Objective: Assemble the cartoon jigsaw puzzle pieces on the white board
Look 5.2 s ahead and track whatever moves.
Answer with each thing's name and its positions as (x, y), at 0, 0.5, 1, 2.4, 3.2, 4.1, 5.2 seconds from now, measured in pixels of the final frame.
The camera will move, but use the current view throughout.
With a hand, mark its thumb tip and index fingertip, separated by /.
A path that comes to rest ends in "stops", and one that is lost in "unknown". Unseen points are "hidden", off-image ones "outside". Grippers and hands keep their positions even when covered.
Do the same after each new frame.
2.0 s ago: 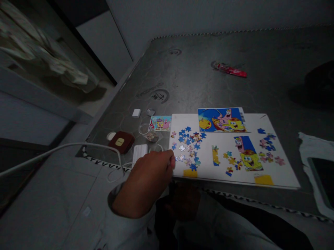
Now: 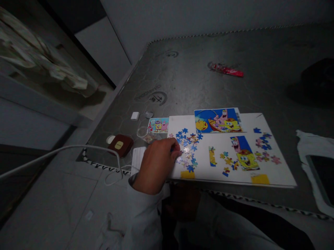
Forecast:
left hand: (179, 153)/(178, 153) (206, 170)/(208, 168) (189, 156)/(187, 155) (170, 159)/(164, 158) (183, 160)/(175, 156) (190, 156)/(180, 155) (172, 141)/(167, 141)

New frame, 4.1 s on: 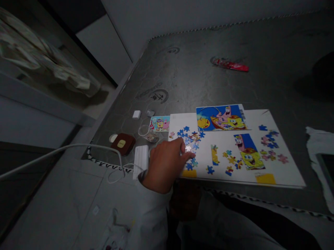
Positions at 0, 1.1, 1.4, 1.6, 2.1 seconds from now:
left hand: (192, 154)/(182, 154) (174, 140)/(169, 139) (170, 137)/(172, 133) (171, 137)/(174, 133) (177, 145)/(182, 137)
right hand: (165, 209)/(169, 203) (165, 206)/(176, 207) stops

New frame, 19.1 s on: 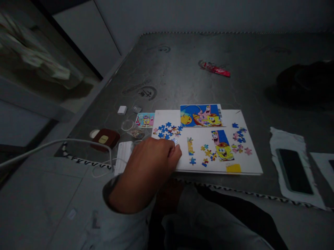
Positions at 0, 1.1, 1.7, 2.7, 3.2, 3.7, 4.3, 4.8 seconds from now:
yellow and blue puzzle piece: (203, 148) (205, 148) (202, 149) (197, 147) stops
left hand: (176, 147)/(167, 163) (184, 153)/(183, 147) (189, 154)/(188, 141) (187, 152)/(183, 142) (187, 152)/(184, 146) (189, 152)/(186, 143) stops
right hand: (148, 203)/(145, 190) (208, 147)/(214, 145) (204, 151)/(203, 146) (198, 147)/(207, 150) (202, 151)/(200, 146) (196, 150)/(199, 146) (197, 151)/(199, 146) (202, 154)/(198, 145)

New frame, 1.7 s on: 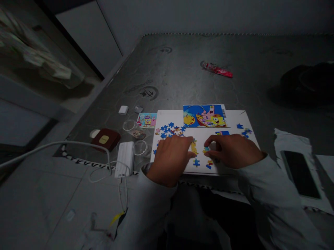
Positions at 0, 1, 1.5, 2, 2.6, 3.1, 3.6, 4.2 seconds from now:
yellow and blue puzzle piece: (206, 150) (200, 148) (201, 149) (199, 149) (199, 149) (200, 151) (199, 150) (205, 145)
right hand: (208, 152)/(206, 147) (201, 148)/(210, 151) (205, 152)/(203, 147) (200, 151)/(202, 147) (200, 152)/(202, 147) (206, 155)/(202, 146) (203, 153)/(199, 146) (214, 144)/(216, 142)

